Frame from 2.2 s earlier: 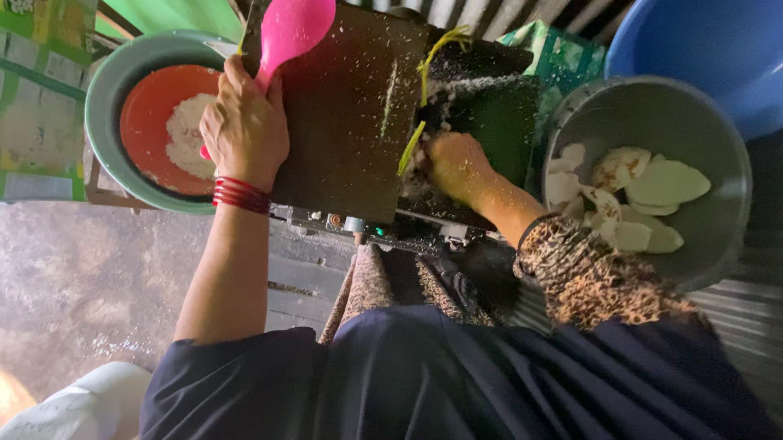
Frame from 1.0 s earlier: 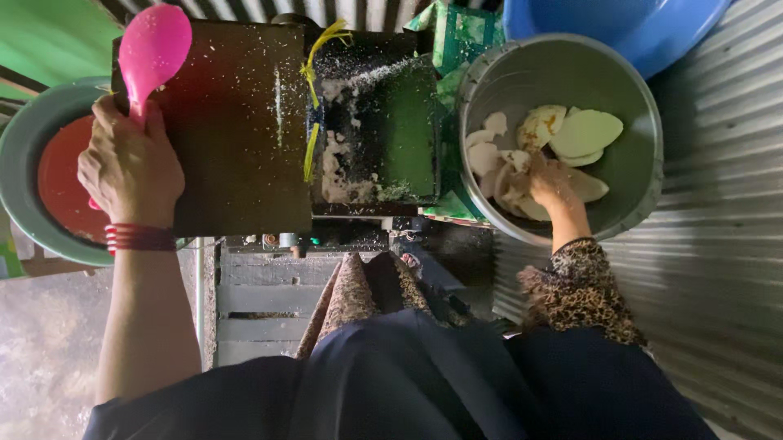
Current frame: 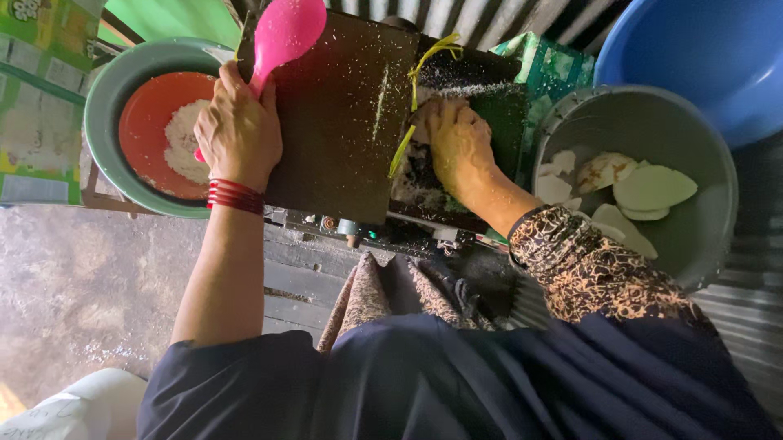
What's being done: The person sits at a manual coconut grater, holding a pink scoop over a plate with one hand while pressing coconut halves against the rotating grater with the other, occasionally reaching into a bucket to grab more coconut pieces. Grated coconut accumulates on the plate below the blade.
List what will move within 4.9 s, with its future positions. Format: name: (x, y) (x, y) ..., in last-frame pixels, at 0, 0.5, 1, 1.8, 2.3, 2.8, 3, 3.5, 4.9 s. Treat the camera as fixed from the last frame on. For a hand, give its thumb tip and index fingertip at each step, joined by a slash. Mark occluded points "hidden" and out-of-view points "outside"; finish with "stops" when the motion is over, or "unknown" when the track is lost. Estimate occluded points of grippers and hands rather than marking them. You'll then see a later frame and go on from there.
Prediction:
white coconut pieces, long: (423, 126) (420, 133) (428, 131) (422, 136) (422, 139) (420, 144) (418, 146) (425, 146) (425, 147)
right hand: (446, 145)/(441, 103) (442, 152)/(435, 109) (450, 145)/(459, 140) (439, 150)/(438, 136) (442, 158)/(443, 148) (436, 165)/(436, 152) (436, 172)/(437, 164) (460, 154)/(462, 147) (438, 175)/(451, 156)

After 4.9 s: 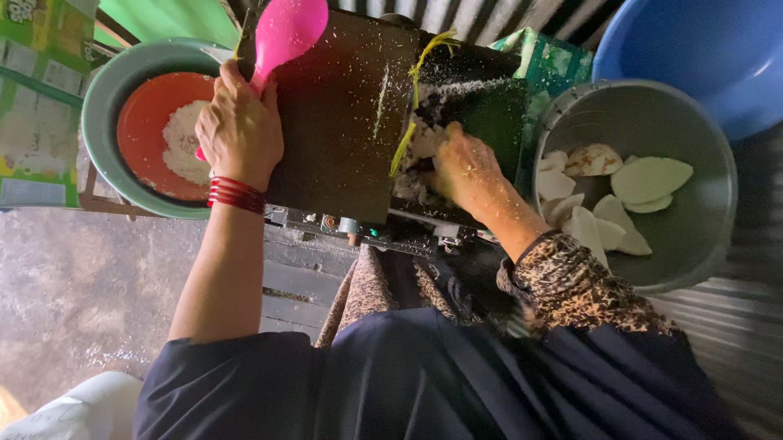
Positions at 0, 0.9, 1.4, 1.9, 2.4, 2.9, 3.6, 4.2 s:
right hand: (438, 172)/(451, 153) (437, 163)/(438, 151) (419, 161)/(430, 139) (439, 151)/(443, 137) (425, 154)/(435, 141) (422, 156)/(429, 148) (428, 148)/(428, 140) (428, 162)/(430, 157)

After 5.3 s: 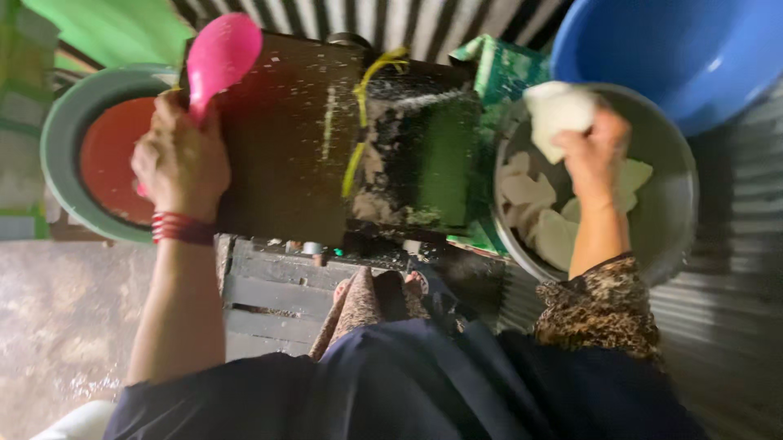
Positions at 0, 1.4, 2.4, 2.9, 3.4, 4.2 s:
pink plastic scoop: (217, 66) (230, 64) (233, 63) stops
brown-speckled coconut piece: (559, 116) (391, 139) (386, 172) stops
right hand: (556, 137)/(556, 101) (396, 165)/(399, 137) (402, 194)/(395, 160) (409, 184)/(403, 161) (404, 185)/(399, 158) (391, 190)/(398, 174)

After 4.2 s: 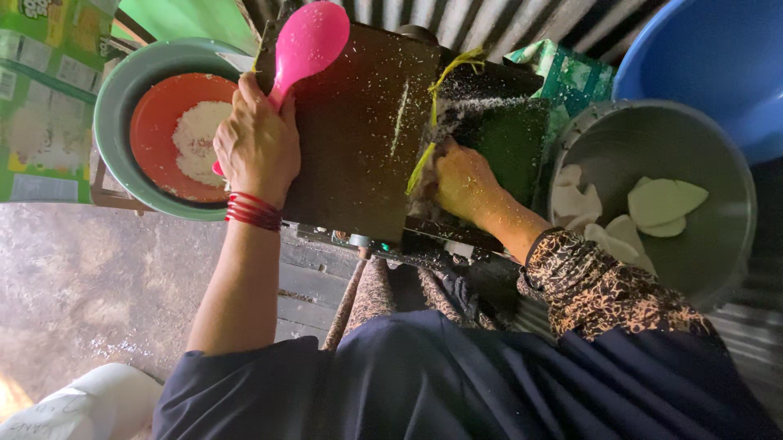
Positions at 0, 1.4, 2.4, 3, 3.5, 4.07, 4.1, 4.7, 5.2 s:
pink plastic scoop: (303, 51) (302, 54) (273, 49) (293, 48) (297, 51) stops
white coconut chunk: (568, 200) (568, 200) (587, 182) (440, 162) (435, 162) stops
left hand: (290, 92)/(251, 80) (290, 95)/(249, 81) (265, 92)/(235, 80) (281, 88)/(246, 78) (285, 93)/(249, 79) stops
right hand: (433, 189)/(440, 174) (435, 185)/(438, 184) (581, 174)/(585, 160) (476, 178)/(472, 173) (437, 176)/(437, 150) (434, 168)/(429, 157) (434, 167)/(427, 156) (433, 167)/(445, 163) (433, 167)/(433, 160)

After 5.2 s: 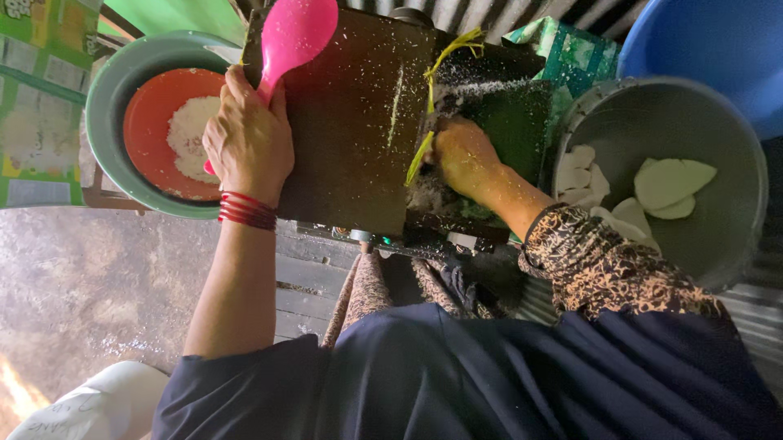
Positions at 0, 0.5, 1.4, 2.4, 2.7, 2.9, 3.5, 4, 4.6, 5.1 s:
pink plastic scoop: (290, 43) (274, 40) (275, 35) (284, 37) (286, 38) stops
white coconut pieces, small: (575, 172) (575, 172) (578, 173) (438, 137) (437, 142) (435, 144) (429, 154) (434, 154) (430, 160) (425, 160)
left hand: (279, 84)/(238, 71) (265, 83)/(233, 73) (265, 75)/(231, 68) (276, 76)/(237, 71) (275, 78)/(236, 70) stops
right hand: (432, 155)/(432, 148) (443, 151)/(436, 145) (542, 181)/(544, 156) (464, 143)/(466, 130) (463, 152)/(462, 143) (458, 158)/(461, 147) (450, 169)/(451, 158) (457, 175)/(463, 160) (448, 170)/(445, 153) (444, 166)/(437, 144)

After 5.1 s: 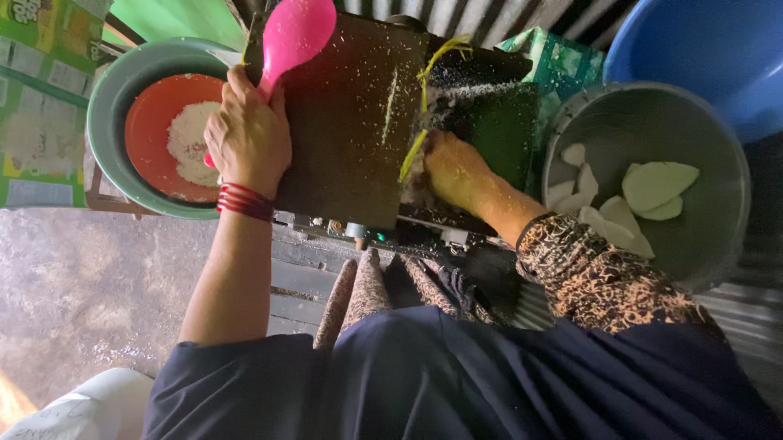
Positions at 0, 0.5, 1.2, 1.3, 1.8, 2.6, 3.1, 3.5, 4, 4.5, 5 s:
pink plastic scoop: (290, 43) (290, 43) (296, 46) (295, 45) (291, 44) (269, 43) (287, 39) (289, 41) (288, 41) (292, 44) (273, 39)
small white coconut piece: (574, 154) (574, 154) (574, 154) (574, 154) (574, 154) (576, 157) (430, 164) (426, 166) (423, 163) (423, 162) hidden
left hand: (279, 85)/(240, 73) (279, 84)/(240, 73) (282, 89)/(237, 72) (282, 89)/(239, 73) (279, 89)/(243, 79) (263, 82)/(229, 77) (276, 80)/(237, 69) (279, 83)/(240, 72) (278, 81)/(239, 70) (281, 83)/(241, 74) (260, 82)/(235, 72)
right hand: (439, 169)/(432, 148) (447, 167)/(447, 168) (448, 174)/(437, 164) (448, 180)/(442, 174) (425, 178)/(423, 176) (564, 136)/(575, 119) (449, 176)/(440, 164) (433, 173)/(439, 165) (444, 169)/(441, 161) (427, 166)/(434, 161) (421, 148)/(423, 143)

